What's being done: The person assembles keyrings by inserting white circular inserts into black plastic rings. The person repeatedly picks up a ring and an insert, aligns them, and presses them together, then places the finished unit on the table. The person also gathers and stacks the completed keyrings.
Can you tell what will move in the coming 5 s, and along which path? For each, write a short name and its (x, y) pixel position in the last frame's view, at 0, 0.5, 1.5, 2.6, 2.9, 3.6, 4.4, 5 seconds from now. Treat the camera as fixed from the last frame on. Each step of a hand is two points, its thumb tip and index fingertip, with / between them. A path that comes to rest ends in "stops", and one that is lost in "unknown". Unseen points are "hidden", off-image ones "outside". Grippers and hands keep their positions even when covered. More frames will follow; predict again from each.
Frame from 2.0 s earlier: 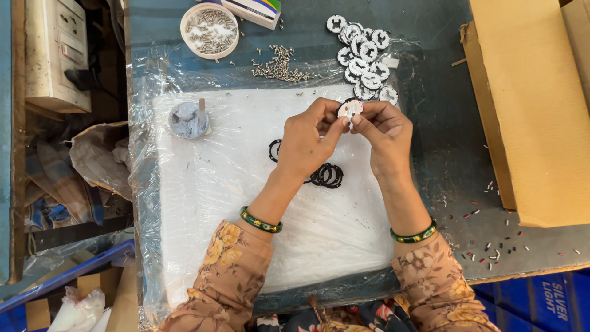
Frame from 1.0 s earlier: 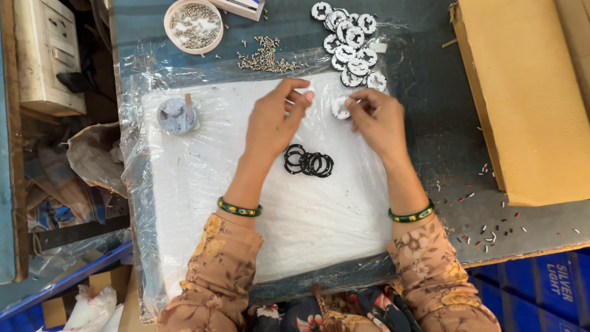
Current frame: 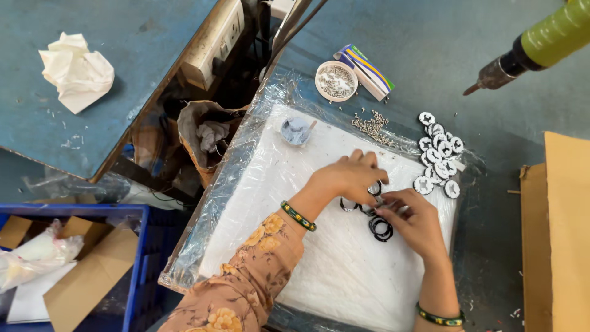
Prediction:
white disc with black rim: (423, 185) (423, 185) (423, 185) (423, 185) (423, 185) (423, 185) (411, 179) (409, 178)
black plastic ring: (373, 187) (374, 184) (376, 176) (383, 153) (378, 159) (379, 161) (375, 163) (373, 163)
bunch of black plastic rings: (380, 224) (378, 214) (374, 194) (365, 190) stops
left hand: (372, 203)/(384, 181) (379, 213)/(382, 199) (378, 190)/(377, 177) (396, 152)/(380, 151) (391, 158)/(379, 154) (388, 160)/(379, 155) (384, 163)/(374, 158) (380, 162)/(371, 158)
right hand: (380, 212)/(384, 199) (404, 173)/(406, 168) (371, 211)/(384, 190) (369, 209)/(381, 195) (369, 208)/(383, 195) (376, 195)/(385, 186) (402, 177)/(428, 168) (392, 180)/(406, 170)

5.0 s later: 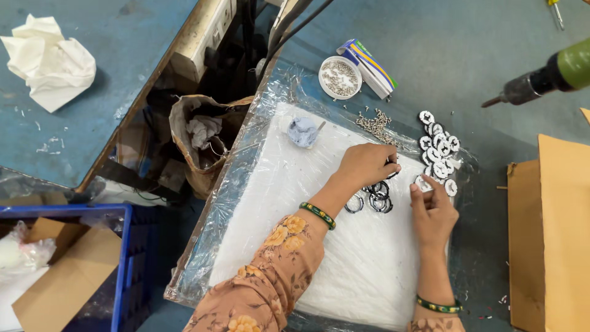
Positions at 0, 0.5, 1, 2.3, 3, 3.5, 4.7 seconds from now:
black plastic ring: (391, 169) (389, 169) (391, 169) (377, 179) (390, 176) (394, 176) hidden
bunch of black plastic rings: (379, 196) (379, 196) (379, 196) (384, 189) (389, 198) (392, 197) (380, 201)
left hand: (398, 169)/(389, 164) (397, 167)/(389, 163) (399, 167)/(391, 164) (367, 198)/(391, 170) (383, 187)/(395, 169) (386, 187)/(398, 168) (407, 183)/(400, 173)
right hand: (410, 186)/(423, 176) (383, 194)/(397, 175) (385, 197)/(398, 178) (392, 208)/(403, 183) (381, 212)/(397, 188) (378, 209)/(395, 192) (375, 213)/(392, 194)

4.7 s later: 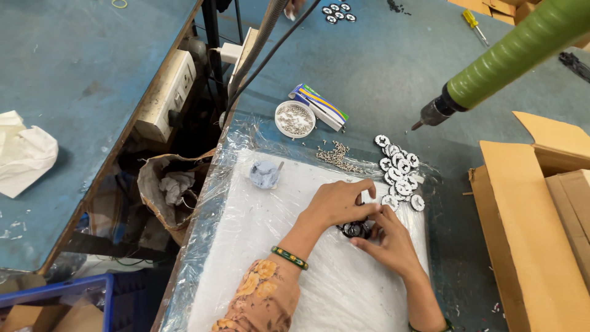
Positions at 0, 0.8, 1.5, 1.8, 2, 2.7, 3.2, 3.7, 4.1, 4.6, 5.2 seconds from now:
white circular insert: hidden (331, 62) (331, 62) (321, 63) (322, 71) (327, 91) (332, 93) (326, 89) (386, 153) (380, 213) (388, 214)
white circular insert: hidden (319, 64) (319, 64) (320, 63) (322, 73) (326, 93) (321, 100) (326, 93) (387, 155) (373, 216) (379, 217)
left hand: (373, 207)/(367, 198) (368, 203)/(373, 196) (357, 205)/(357, 200) (361, 206)/(362, 199) (361, 204)/(361, 197) (360, 212)/(359, 203) (361, 211)/(360, 202) (356, 207)/(356, 197) (362, 214)/(359, 202) (367, 235)/(366, 209) (362, 220)/(366, 210)
right hand: (352, 242)/(364, 219) (380, 212)/(379, 212) (334, 88)/(346, 70) (323, 68)/(324, 54) (325, 78)/(320, 70) (326, 95)/(333, 87) (330, 98)/(331, 87) (325, 98)/(330, 88) (383, 157)/(384, 153) (370, 218)/(377, 203) (378, 218)/(381, 206)

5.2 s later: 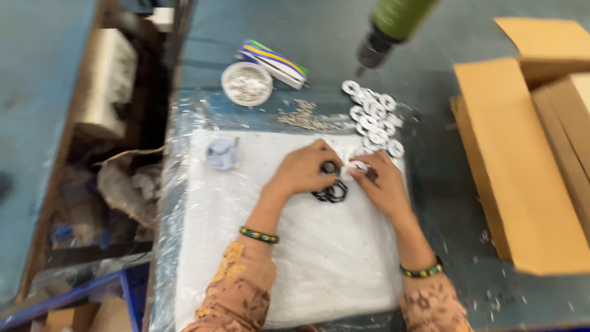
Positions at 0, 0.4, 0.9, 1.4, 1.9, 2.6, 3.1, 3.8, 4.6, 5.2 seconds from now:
white disc with black rim: (343, 153) (343, 153) (343, 153) (343, 153) (343, 153) (372, 143) (356, 155) (338, 162) hidden hidden
pile of black-rimmed white discs: (372, 115) (372, 115) (363, 105) (345, 64) stops
black plastic ring: (329, 169) (323, 167) (324, 165) (327, 162) (313, 155) (313, 152) (307, 153) (317, 160) hidden hidden
white circular insert: (358, 167) (338, 171) stops
left hand: (335, 178)/(338, 166) (336, 173)/(334, 163) (334, 169)/(333, 162) (335, 168)/(335, 160) (325, 159)/(325, 152) (325, 159)/(323, 152) (317, 163)/(314, 149) (330, 165)/(323, 158) (330, 163)/(325, 158) (325, 164)/(324, 159)
right hand: (352, 172)/(353, 159) (372, 157)/(403, 134) (339, 117)/(370, 92) (330, 67)/(351, 48) (329, 112)/(325, 97) (341, 133)/(338, 133) (328, 139)/(329, 136) (333, 145)/(334, 146) (347, 139)/(344, 142) (295, 64)/(303, 46)

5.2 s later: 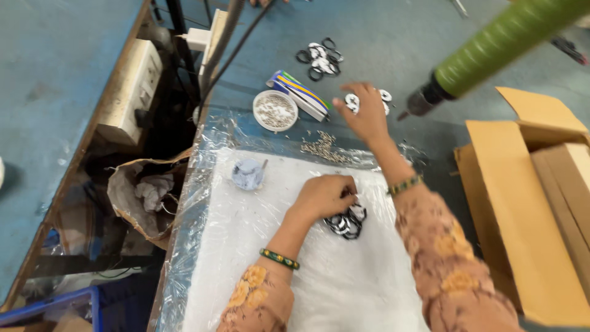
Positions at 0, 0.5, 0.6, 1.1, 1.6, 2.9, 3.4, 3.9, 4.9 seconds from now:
bunch of black rings and white inserts: (321, 59) (321, 59) (324, 63) (333, 101) (345, 141) (384, 182) (384, 182) hidden hidden
small striped carton: (300, 95) (300, 95) (300, 95) (304, 99) (312, 106) stops
white disc with black rim: hidden hidden hidden hidden hidden (349, 150) (349, 150) (326, 146) (349, 174)
white circular insert: hidden hidden hidden hidden hidden hidden hidden (436, 216) (438, 202)
left hand: (354, 200)/(351, 195) (352, 206)/(349, 202) (351, 203)/(349, 198) (357, 199)/(353, 195) (359, 202)/(355, 196) (359, 186)/(354, 182) (358, 186)/(353, 182) (318, 147)/(317, 147) (344, 175)/(338, 175)
right hand: (335, 103)/(344, 89) (312, 61)/(318, 45) (316, 66)/(320, 53) (328, 107)/(329, 91) (350, 141)/(343, 135) (402, 186)/(398, 171) (422, 174)/(419, 160) (355, 156)/(353, 146) (425, 208)/(433, 193)

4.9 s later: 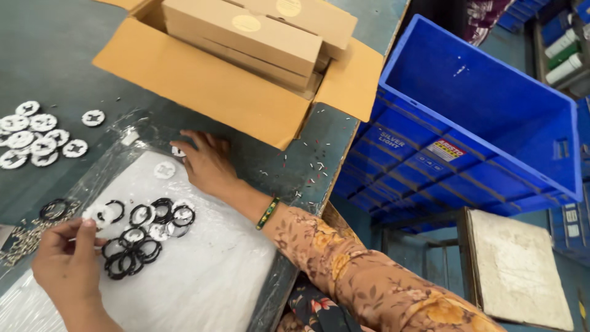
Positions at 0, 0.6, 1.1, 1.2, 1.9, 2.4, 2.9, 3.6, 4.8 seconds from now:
white disc with black rim: (97, 217) (100, 221) (111, 224) (116, 223) (137, 215) hidden hidden hidden hidden
white circular insert: (179, 150) (171, 173) (157, 196) (160, 197) hidden hidden hidden hidden hidden
black plastic ring: hidden hidden hidden hidden hidden (134, 224) (141, 229) (146, 224) (121, 218)
white circular insert: hidden hidden hidden hidden hidden hidden (138, 200) (139, 198) (132, 211)
left hand: (89, 226)/(86, 232) (92, 227)/(84, 226) (113, 218)/(110, 218) (117, 217)/(114, 216) (134, 217)/(133, 216) (141, 233)/(132, 213) (156, 229)/(144, 225) (162, 232)/(146, 220) (106, 221)/(118, 199)
right hand: (183, 161)/(170, 146) (168, 162)/(162, 159) (164, 184)/(159, 178) (157, 182)/(149, 175) (139, 230)/(115, 208) (146, 198)/(133, 176) (148, 204)/(135, 183) (151, 203)/(139, 182) (137, 225)/(123, 201)

